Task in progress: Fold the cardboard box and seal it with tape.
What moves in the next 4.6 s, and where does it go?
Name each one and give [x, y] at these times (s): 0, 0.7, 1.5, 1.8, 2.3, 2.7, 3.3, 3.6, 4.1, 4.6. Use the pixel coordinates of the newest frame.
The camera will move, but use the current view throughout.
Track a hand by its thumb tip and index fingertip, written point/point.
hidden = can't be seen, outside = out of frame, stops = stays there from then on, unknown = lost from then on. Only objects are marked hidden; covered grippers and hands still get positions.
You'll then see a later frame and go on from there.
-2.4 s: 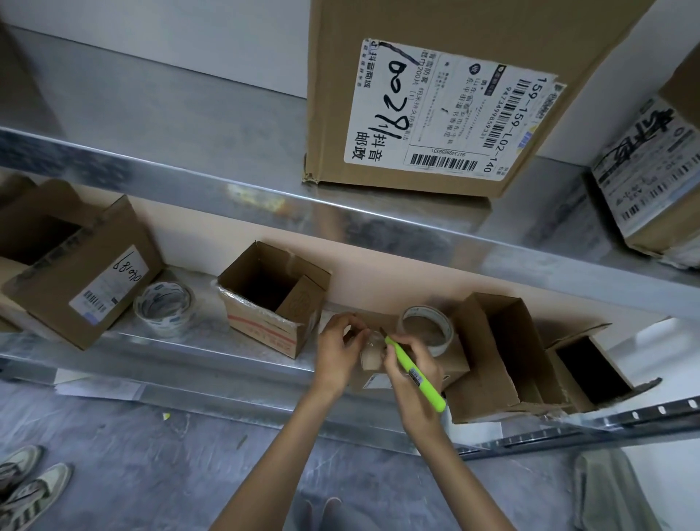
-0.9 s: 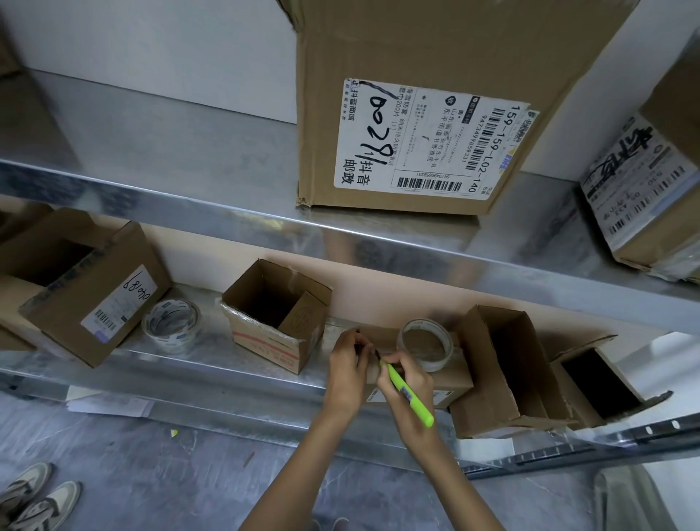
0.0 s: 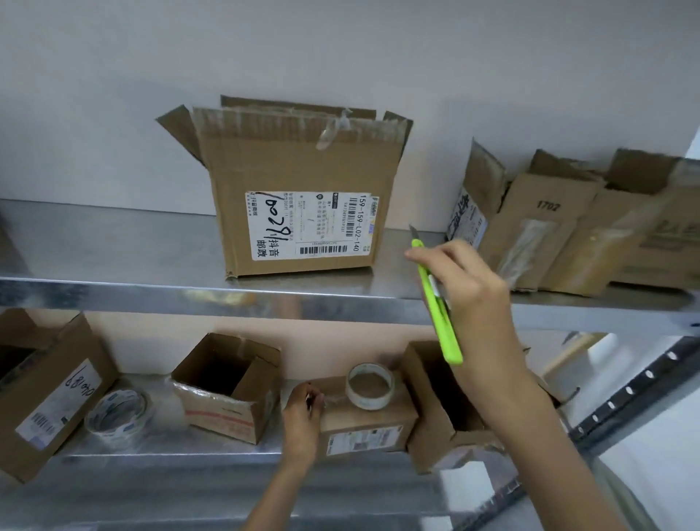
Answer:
green utility knife: [437, 303] [404, 275] [404, 275] [404, 275] [404, 275] [404, 275] [529, 372] [407, 472] [366, 422] [356, 435]
left hand: [321, 395]/[322, 396] [318, 398]/[320, 399] [317, 394]/[322, 388] [321, 379]/[329, 386] [320, 391]/[324, 392] stops
right hand: [437, 295]/[412, 257] [484, 242]/[460, 209] [339, 393]/[343, 396] [348, 418]/[345, 407] [343, 395]/[344, 369] [447, 290]/[435, 250] [449, 362]/[429, 362] [385, 447]/[408, 462] [340, 394]/[341, 387] [340, 401]/[343, 411]

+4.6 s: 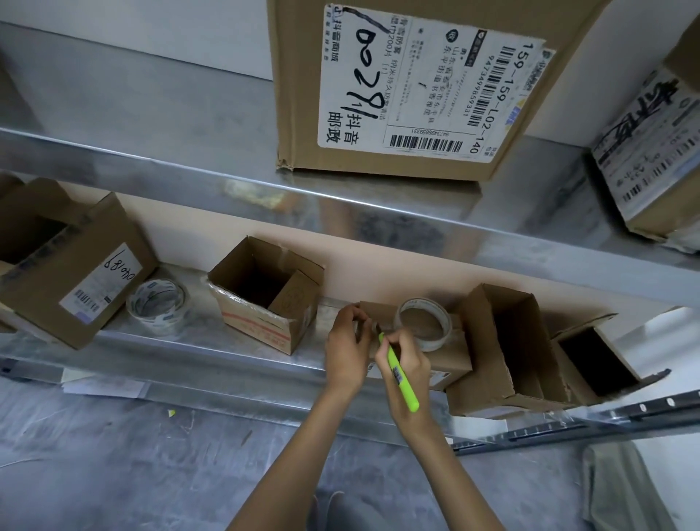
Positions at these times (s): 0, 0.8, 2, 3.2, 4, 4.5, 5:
green utility knife: [397, 371] [408, 357] [690, 405] [515, 185] stops
roll of clear tape: [422, 324] [422, 324] [422, 324] [424, 314] [444, 319] [450, 340] [451, 351]
small cardboard box with white label: [416, 353] [416, 348] [408, 352] [397, 345] [397, 342] [422, 369] [422, 369]
left hand: [367, 320]/[366, 321] [367, 323]/[365, 320] [371, 319]/[372, 319] [369, 320]/[369, 311] [368, 313]/[373, 302] [434, 323]/[435, 315] [423, 332]/[430, 341]
right hand: [389, 338]/[389, 347] [389, 330]/[393, 340] [600, 298]/[633, 292] [387, 341]/[393, 324] [423, 321]/[414, 321] [432, 330]/[431, 323] [427, 360]/[427, 322]

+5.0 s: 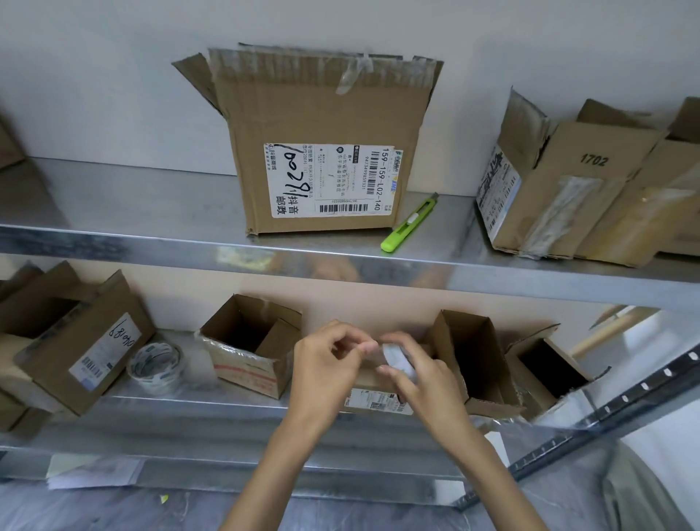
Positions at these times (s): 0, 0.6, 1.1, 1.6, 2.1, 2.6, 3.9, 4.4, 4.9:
roll of clear tape: [399, 360] [434, 338] [462, 335] [431, 218] [451, 220] stops
small cardboard box with white label: [374, 388] [374, 388] [374, 388] [374, 388] [376, 378] [383, 369] [351, 354] [365, 359] [346, 355]
left hand: [372, 345]/[374, 349] [367, 347]/[365, 360] [414, 322]/[402, 322] [439, 303]/[442, 310] [336, 342]/[336, 343] [340, 345]/[343, 344] [316, 332]/[321, 339] [322, 349]/[336, 355] [297, 348]/[309, 360]
right hand: [377, 367]/[378, 339] [403, 349]/[398, 352] [438, 327]/[438, 303] [434, 232]/[429, 214] [415, 342]/[401, 330] [371, 408]/[391, 376] [339, 362]/[350, 327] [347, 368]/[332, 341] [377, 350]/[383, 320]

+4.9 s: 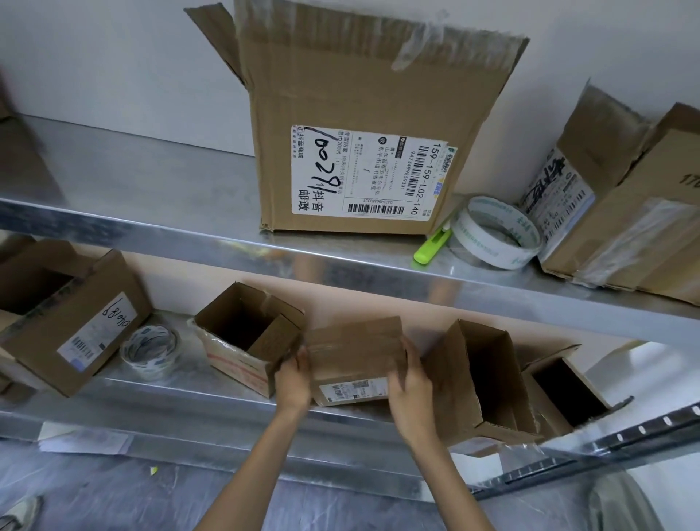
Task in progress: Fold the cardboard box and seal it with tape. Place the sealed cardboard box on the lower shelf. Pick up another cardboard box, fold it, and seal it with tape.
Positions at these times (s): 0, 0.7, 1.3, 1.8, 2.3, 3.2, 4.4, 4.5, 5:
small cardboard box with white label: [353, 360] [355, 372] [383, 390] [372, 396] outside [307, 411] [301, 430] stops
left hand: [301, 348]/[313, 361] [327, 331]/[336, 334] [334, 357]/[329, 347] [324, 359]/[335, 384] [257, 496]/[270, 521] [276, 413]/[279, 417] [255, 429]/[268, 437] [231, 402]/[236, 392] [223, 350]/[223, 320]
right hand: [388, 359]/[397, 327] [380, 371]/[372, 340] [339, 402]/[334, 376] [394, 405]/[414, 371] outside/[384, 519] [334, 420]/[334, 397] [289, 478]/[269, 481] [309, 460]/[286, 472] [286, 366]/[280, 351]

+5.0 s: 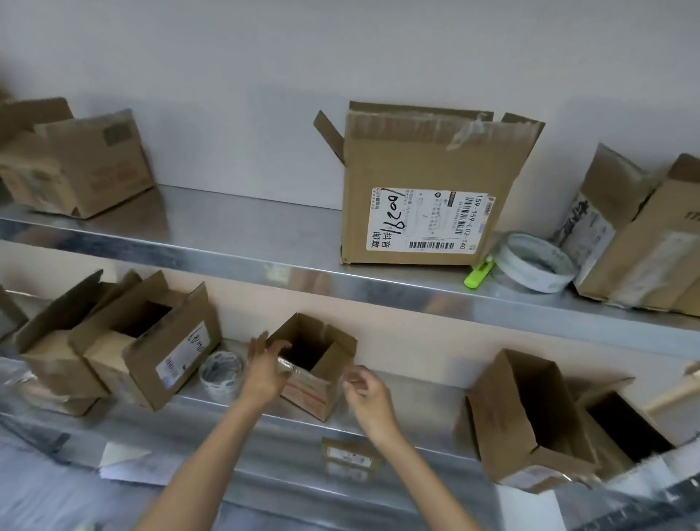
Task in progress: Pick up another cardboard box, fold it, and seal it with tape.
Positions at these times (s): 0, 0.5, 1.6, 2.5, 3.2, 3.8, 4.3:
roll of clear tape: [535, 263] [535, 263] [535, 263] [520, 261] [522, 245] [527, 303] [425, 410]
small cardboard box with red stripe: [310, 365] [376, 384] [391, 407] [386, 389] stops
left hand: [287, 372]/[287, 345] [336, 383]/[344, 370] [364, 412]/[375, 382] [442, 384]/[443, 386] [512, 325]/[524, 316] [460, 345]/[476, 339] [411, 414]/[406, 412]
right hand: [345, 385]/[340, 371] [378, 403]/[378, 399] [415, 419]/[408, 400] [533, 278]/[534, 247] [522, 257]/[515, 254] [509, 334]/[506, 332] [406, 412]/[409, 400]

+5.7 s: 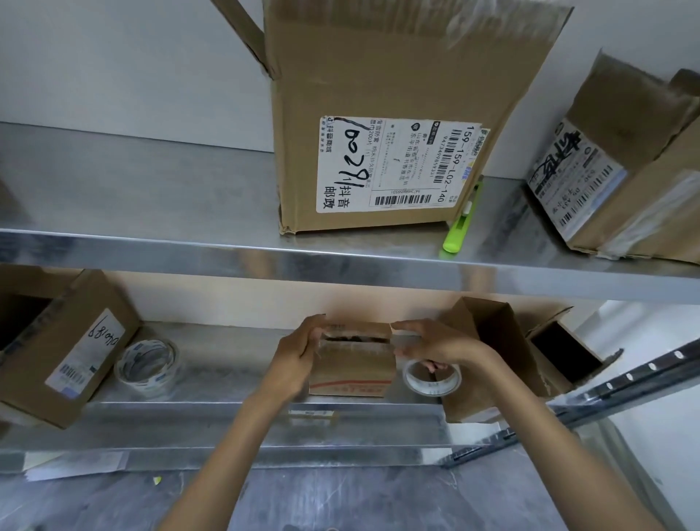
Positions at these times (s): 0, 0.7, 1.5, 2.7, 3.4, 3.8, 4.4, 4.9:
roll of clear tape: [432, 376] [420, 355] [416, 370] [406, 331] [397, 349] [391, 357] [405, 350] [357, 336]
small cardboard box with red stripe: [352, 359] [350, 356] [353, 355] [373, 349] [348, 357] [347, 358] [348, 357] [349, 368]
left hand: [320, 327]/[331, 319] [306, 340]/[319, 333] [301, 349]/[311, 337] [386, 373]/[369, 299] [361, 388]/[326, 318] [339, 321]/[310, 304] [319, 324]/[323, 313] [328, 315]/[325, 306]
right hand: [391, 350]/[388, 324] [381, 332]/[400, 335] [381, 342]/[395, 348] [397, 312]/[389, 317] [364, 332]/[395, 348] [356, 333]/[381, 350] [399, 334]/[407, 362] [352, 318]/[370, 337]

